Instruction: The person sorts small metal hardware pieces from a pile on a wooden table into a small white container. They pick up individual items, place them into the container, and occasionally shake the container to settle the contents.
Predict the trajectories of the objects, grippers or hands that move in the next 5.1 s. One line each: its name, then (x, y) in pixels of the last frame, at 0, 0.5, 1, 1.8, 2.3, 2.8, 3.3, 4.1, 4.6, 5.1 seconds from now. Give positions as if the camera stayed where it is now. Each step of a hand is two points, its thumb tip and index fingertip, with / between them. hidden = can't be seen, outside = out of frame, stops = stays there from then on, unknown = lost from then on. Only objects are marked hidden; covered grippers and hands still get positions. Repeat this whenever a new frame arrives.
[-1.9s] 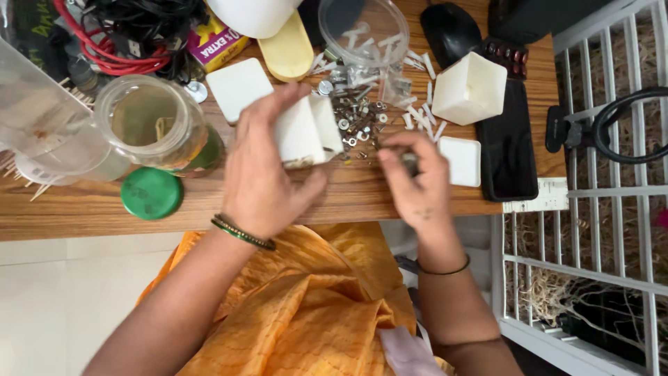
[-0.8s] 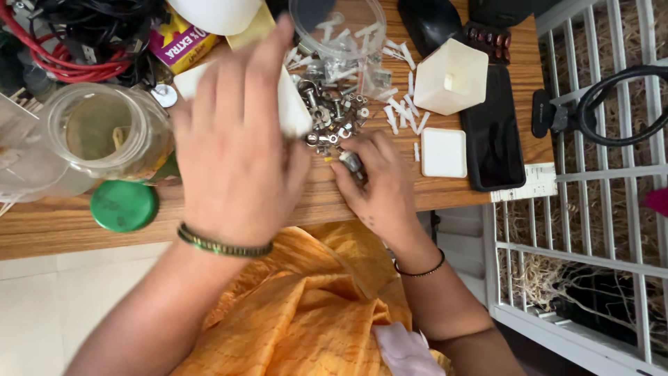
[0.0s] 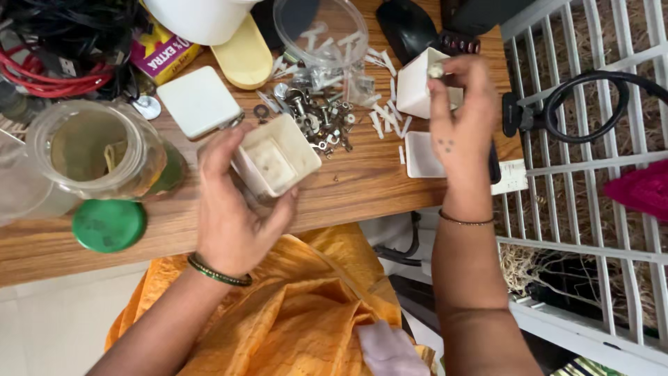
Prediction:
small white square container: (276, 158) (256, 108) (266, 176) (277, 174) (263, 167) (273, 169) (279, 169) (278, 167) (271, 166) (269, 170)
short metal cylinder fitting: (437, 71) (410, 89) stops
left hand: (289, 188)/(237, 131) (277, 165)/(178, 103) (279, 216)/(223, 147) (282, 210)/(231, 148) (274, 204)/(220, 140) (278, 211)/(238, 143) (282, 211)/(242, 143) (282, 207)/(242, 142) (278, 201)/(226, 143) (277, 207)/(231, 144)
right hand: (438, 79)/(451, 71) (284, 271)/(275, 247) (290, 242)/(283, 177) (319, 170)/(318, 162) (322, 159)/(326, 154) (324, 162)/(329, 150) (335, 137)/(330, 123) (336, 145)/(335, 134) (320, 185)/(326, 177) (322, 151)/(323, 139)

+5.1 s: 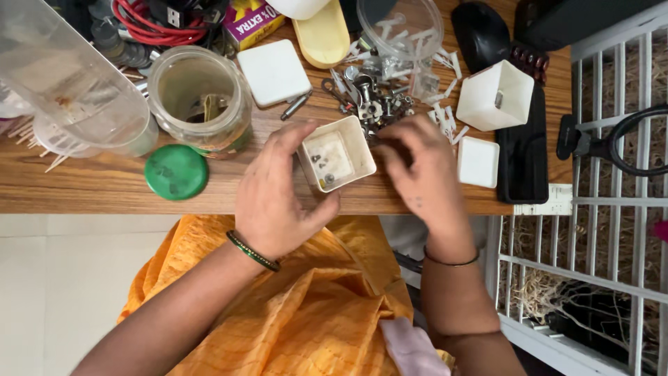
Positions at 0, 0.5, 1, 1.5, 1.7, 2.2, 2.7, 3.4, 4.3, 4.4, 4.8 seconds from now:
small metal block with holes: hidden hidden (396, 106) (417, 99) (418, 108) (327, 168) (325, 167) (329, 167) stops
right hand: (381, 145)/(384, 134) (380, 141)/(380, 122) (396, 116)/(400, 102) (427, 107)/(423, 99) (431, 114)/(422, 106) (375, 148)/(369, 132) (407, 133)/(402, 127) (408, 134)/(409, 124) (397, 150)/(402, 144) (398, 151)/(401, 145) (392, 137)/(396, 119)

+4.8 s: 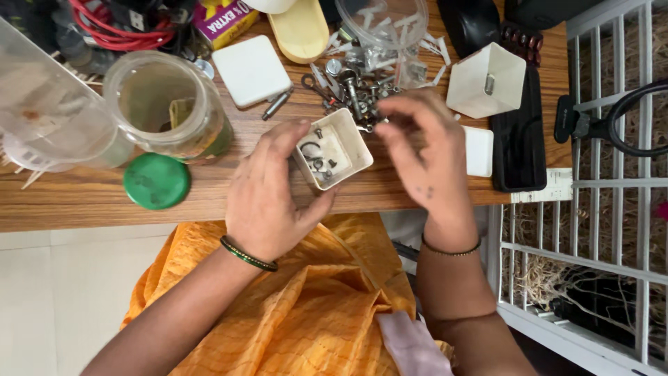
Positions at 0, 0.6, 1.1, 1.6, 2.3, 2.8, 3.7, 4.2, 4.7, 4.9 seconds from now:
long steel bolt: (353, 95) (353, 95) (353, 95) (353, 95) (443, 87) (504, 81) hidden hidden hidden hidden
right hand: (381, 128)/(384, 108) (375, 140)/(375, 122) (377, 118)/(378, 107) (368, 106)/(372, 98) (472, 88)/(479, 89) (507, 89)/(506, 75) (451, 68)/(453, 57) (453, 106)/(457, 94) (394, 111)/(382, 82) (397, 90)/(383, 64)

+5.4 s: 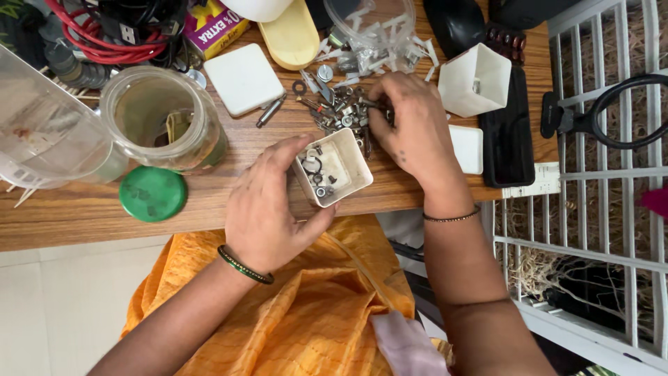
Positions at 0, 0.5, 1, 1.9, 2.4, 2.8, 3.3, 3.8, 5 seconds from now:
small white square container: (333, 168) (331, 168) (333, 180) (331, 184) (332, 177) (332, 179) (330, 179) (332, 181) (324, 181)
dark bolt with nut: hidden hidden hidden (341, 87) (336, 176) (330, 186) (327, 188) (329, 186) (323, 187)
left hand: (327, 205)/(300, 138) (328, 204)/(300, 139) (325, 214)/(297, 143) (324, 218)/(305, 147) (325, 213)/(304, 143) (324, 215)/(303, 144) (324, 214)/(301, 145) (325, 214)/(297, 148) (319, 216)/(288, 148)
right hand: (374, 110)/(378, 97) (385, 100)/(391, 87) (332, 91)/(324, 89) (329, 93)/(330, 86) (374, 130)/(366, 114) (364, 123)/(364, 110) (375, 108)/(367, 93) (376, 109)/(379, 102) (346, 185)/(337, 168)

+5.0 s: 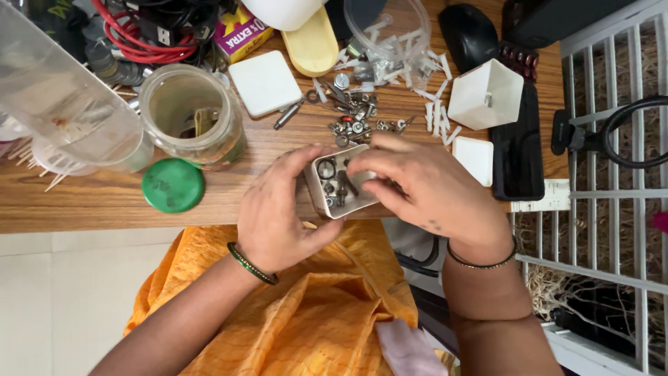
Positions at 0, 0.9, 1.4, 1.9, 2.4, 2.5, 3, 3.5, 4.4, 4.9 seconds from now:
small white square container: (342, 183) (329, 173) (297, 191) (316, 195) (318, 191) (318, 189) (312, 188) (323, 181) (330, 182) (331, 181)
thick steel rod bit: (287, 114) (287, 114) (287, 114) (287, 114) (303, 130) (307, 131) (311, 153) (317, 183) (322, 184) (324, 183)
dark bolt with nut: (341, 188) (329, 181) (312, 201) (317, 204) (316, 201) (315, 198) hidden hidden hidden hidden
left hand: (335, 216)/(312, 148) (331, 211)/(284, 148) (310, 230)/(249, 177) (322, 225)/(279, 183) (323, 223)/(281, 179) (323, 222)/(282, 177) (324, 214)/(291, 167) (326, 214)/(297, 166) (329, 217)/(306, 167) (329, 216)/(307, 167)
right hand: (364, 187)/(356, 171) (385, 120)/(379, 101) (356, 159)/(352, 145) (355, 145)/(340, 138) (313, 135)/(305, 119) (316, 137)/(311, 122) (339, 181)/(331, 149) (352, 113)/(334, 87) (372, 106)/(347, 77) (365, 127)/(345, 98)

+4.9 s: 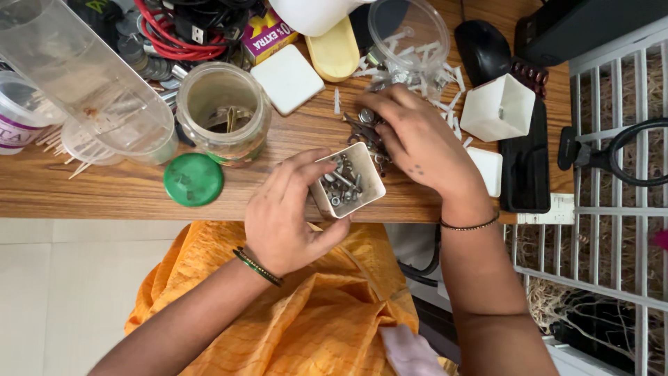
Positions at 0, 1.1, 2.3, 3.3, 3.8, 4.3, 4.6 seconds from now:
thick steel rod bit: (343, 181) (349, 174) (347, 170) (358, 175) (357, 178) stops
left hand: (343, 214)/(326, 165) (344, 209)/(329, 157) (345, 209)/(338, 148) (351, 214)/(350, 153) (352, 215)/(347, 155) stops
right hand: (381, 130)/(363, 101) (367, 120)/(357, 100) (423, 138)/(418, 101) (456, 143)/(454, 115) (433, 139)/(427, 107) (414, 140)/(403, 108) (403, 149)/(398, 117)

